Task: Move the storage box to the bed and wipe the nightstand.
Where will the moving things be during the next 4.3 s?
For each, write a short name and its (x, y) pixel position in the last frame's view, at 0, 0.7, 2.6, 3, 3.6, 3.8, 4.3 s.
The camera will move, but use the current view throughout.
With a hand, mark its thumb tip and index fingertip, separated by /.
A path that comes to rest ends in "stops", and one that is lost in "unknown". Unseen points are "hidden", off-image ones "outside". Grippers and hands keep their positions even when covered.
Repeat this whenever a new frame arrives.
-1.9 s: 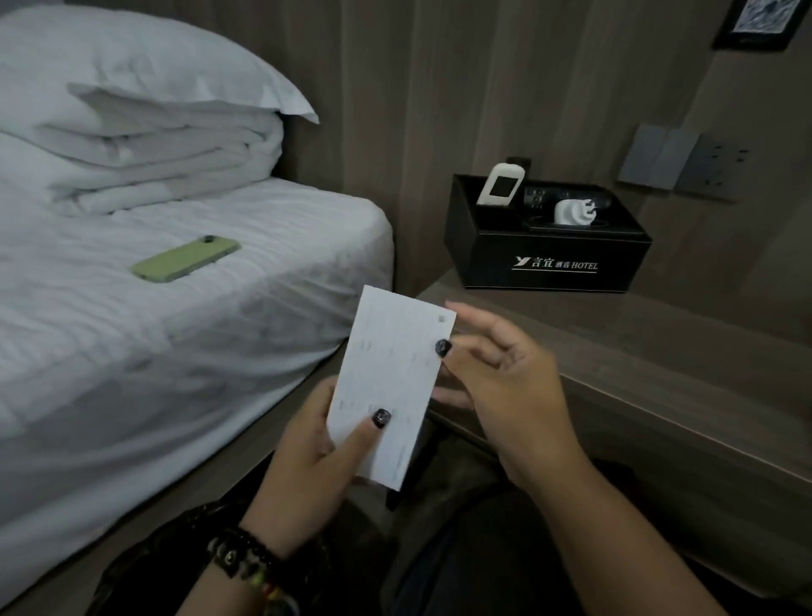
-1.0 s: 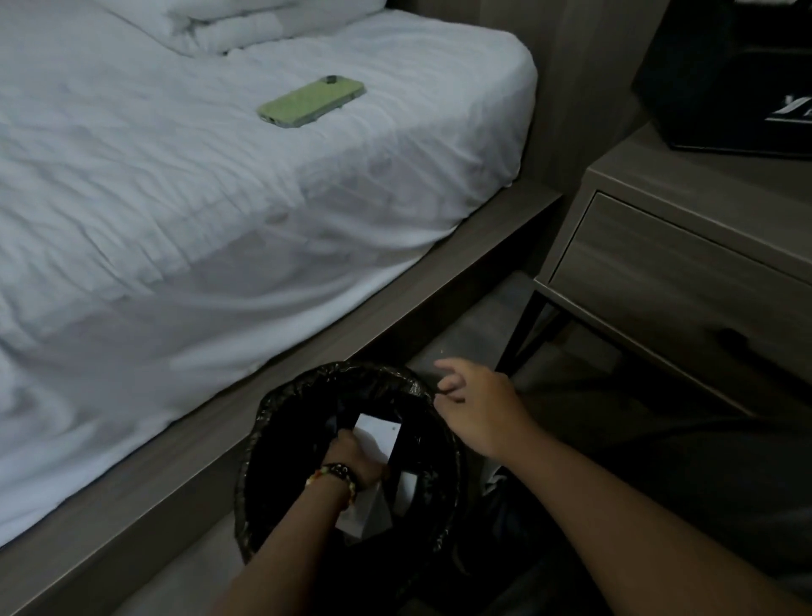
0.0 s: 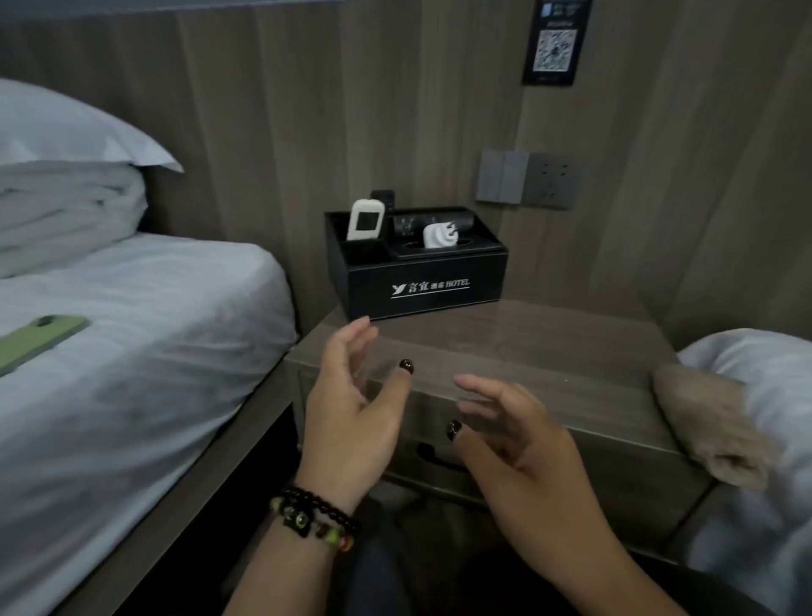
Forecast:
black hotel storage box with remotes and plug: (416, 264) (412, 269) (518, 271) (732, 290) outside outside outside
left hand: (409, 366)/(378, 313) (358, 263)/(329, 275) unknown
right hand: (453, 428)/(444, 379) (492, 233)/(519, 226) (681, 204)/(641, 226) outside outside outside outside

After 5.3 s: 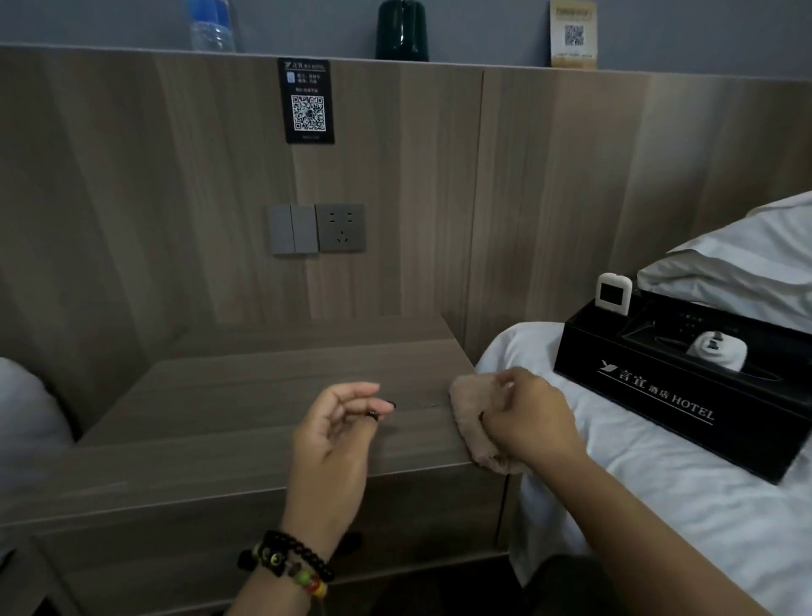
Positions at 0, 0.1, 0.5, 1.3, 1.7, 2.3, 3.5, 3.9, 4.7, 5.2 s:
beige cleaning cloth: (488, 422) (486, 417) (433, 429) (429, 379) (416, 347) (413, 339) (363, 417) (319, 416) (225, 439) (133, 450)
left hand: (372, 411)/(382, 391) (349, 413)/(358, 391) (291, 422)/(297, 399) (274, 383)/(283, 372) (247, 380)/(254, 369) (249, 412)/(251, 397) (165, 413)/(151, 391) (80, 416)/(66, 397) outside outside
right hand: (493, 407)/(492, 380) (487, 387)/(483, 363) (446, 374)/(449, 361) (404, 373)/(411, 350) (401, 344)/(402, 331) (397, 334)/(402, 325) (324, 396)/(343, 401) (270, 421)/(292, 411) (151, 452)/(189, 410) (53, 468)/(86, 428)

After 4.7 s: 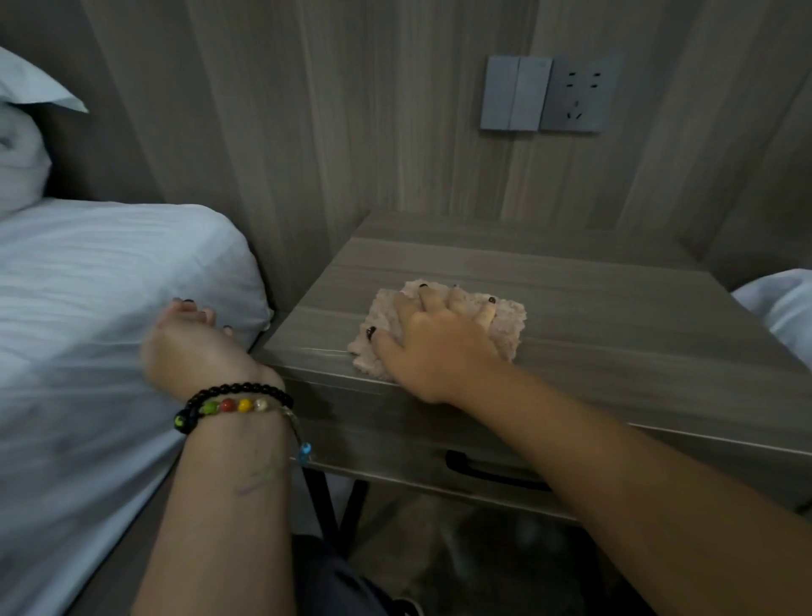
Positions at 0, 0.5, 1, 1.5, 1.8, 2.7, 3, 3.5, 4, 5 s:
beige cleaning cloth: (439, 331) (351, 320) (444, 332) (397, 332) (629, 366) (619, 248) (567, 264) (551, 329) (492, 239) (350, 310)
left hand: (176, 327)/(196, 299) (178, 316)/(187, 307) (177, 314)/(177, 299) (274, 280)/(261, 254) (382, 279)/(394, 255) (479, 321)/(471, 282) (475, 323)/(466, 289) (396, 305)/(383, 266) (362, 290)/(340, 263) (211, 298)/(224, 267)
right hand: (375, 328)/(400, 293) (293, 320)/(310, 288) (378, 329)/(387, 292) (346, 349)/(344, 302) (597, 356)/(561, 314) (579, 235)/(583, 232) (529, 258)/(530, 240) (520, 327)/(495, 296) (454, 233)/(463, 229) (292, 318)/(292, 286)

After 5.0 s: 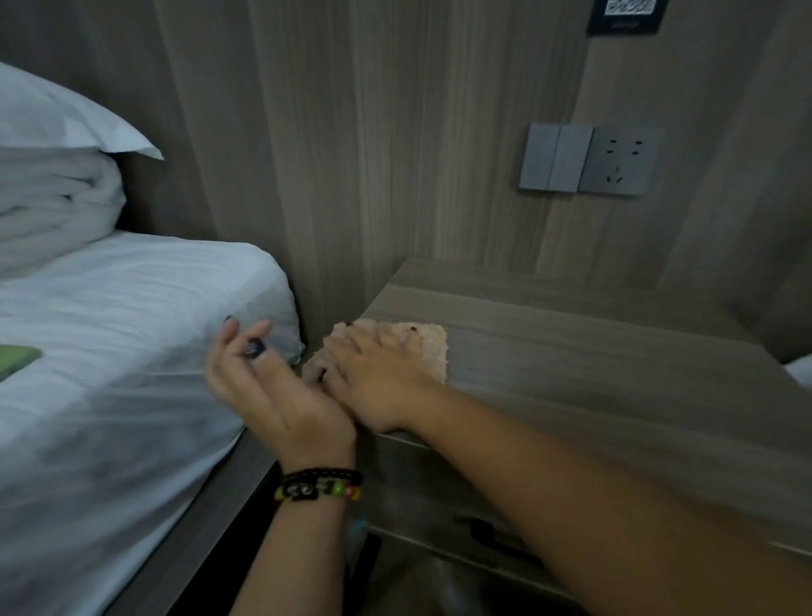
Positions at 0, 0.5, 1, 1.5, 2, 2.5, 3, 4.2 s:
beige cleaning cloth: (381, 361) (535, 410) (492, 345) (506, 292) (554, 322) (638, 414) (807, 491) (665, 419)
left hand: (256, 352)/(270, 322) (340, 350)/(352, 328) (427, 343)/(428, 335) (442, 352)/(435, 337) (446, 359)/(437, 341) (462, 375)/(462, 352) (563, 390)/(559, 368) (573, 397)/(563, 381)
right hand: (325, 367)/(327, 333) (501, 408)/(479, 367) (456, 340)/(444, 317) (480, 285)/(475, 274) (504, 311)/(518, 303) (599, 403)/(578, 365) (791, 485)/(724, 422) (641, 419)/(607, 372)

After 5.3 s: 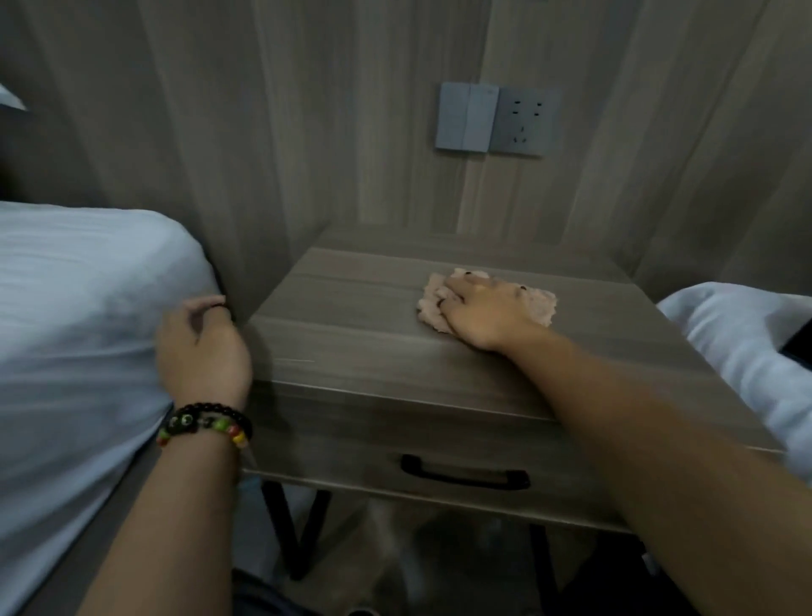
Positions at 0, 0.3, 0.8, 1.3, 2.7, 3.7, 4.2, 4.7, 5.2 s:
beige cleaning cloth: (486, 304) (309, 328) (361, 333) (341, 267) (464, 354) (626, 390) (603, 293) (561, 260) (579, 337)
left hand: (211, 311)/(217, 297) (168, 299)/(218, 312) (179, 319)/(217, 309) (325, 283)/(297, 277) (363, 337)/(358, 296) (679, 413)/(674, 363) (647, 300)/(627, 275) (586, 265)/(574, 245) (637, 365)/(616, 318)
right hand: (443, 297)/(446, 281) (252, 335)/(258, 310) (313, 331)/(306, 303) (302, 275)/(299, 253) (431, 354)/(412, 317) (763, 308)/(749, 285) (700, 311)/(678, 317) (673, 293)/(651, 296) (668, 315)/(647, 310)

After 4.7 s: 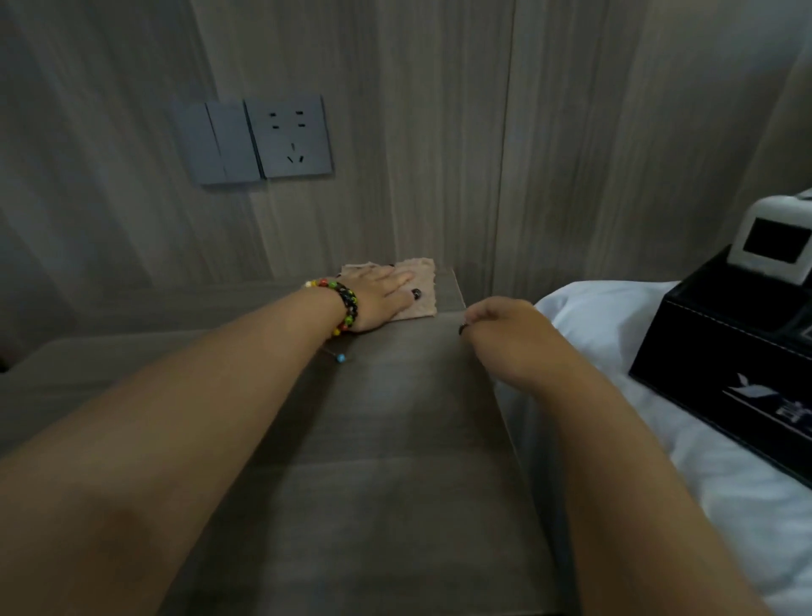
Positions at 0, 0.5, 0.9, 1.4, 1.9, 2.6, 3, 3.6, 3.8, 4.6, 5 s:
beige cleaning cloth: (388, 291) (318, 431) (96, 537) (114, 467) (133, 454) (9, 577) (292, 536) (160, 438) (174, 370) (122, 342) (219, 339)
left hand: (410, 293)/(406, 269) (379, 468)/(385, 384) (143, 568)/(198, 449) (124, 447)/(132, 349) outside outside outside outside outside outside outside
right hand: (473, 327)/(458, 331) (442, 371)/(433, 360) (281, 457)/(274, 423) (209, 442)/(198, 422) (46, 443)/(110, 407) outside (253, 503)/(275, 462) (73, 440)/(96, 429) (110, 362)/(127, 356) (64, 349)/(81, 333) (172, 329)/(188, 321)

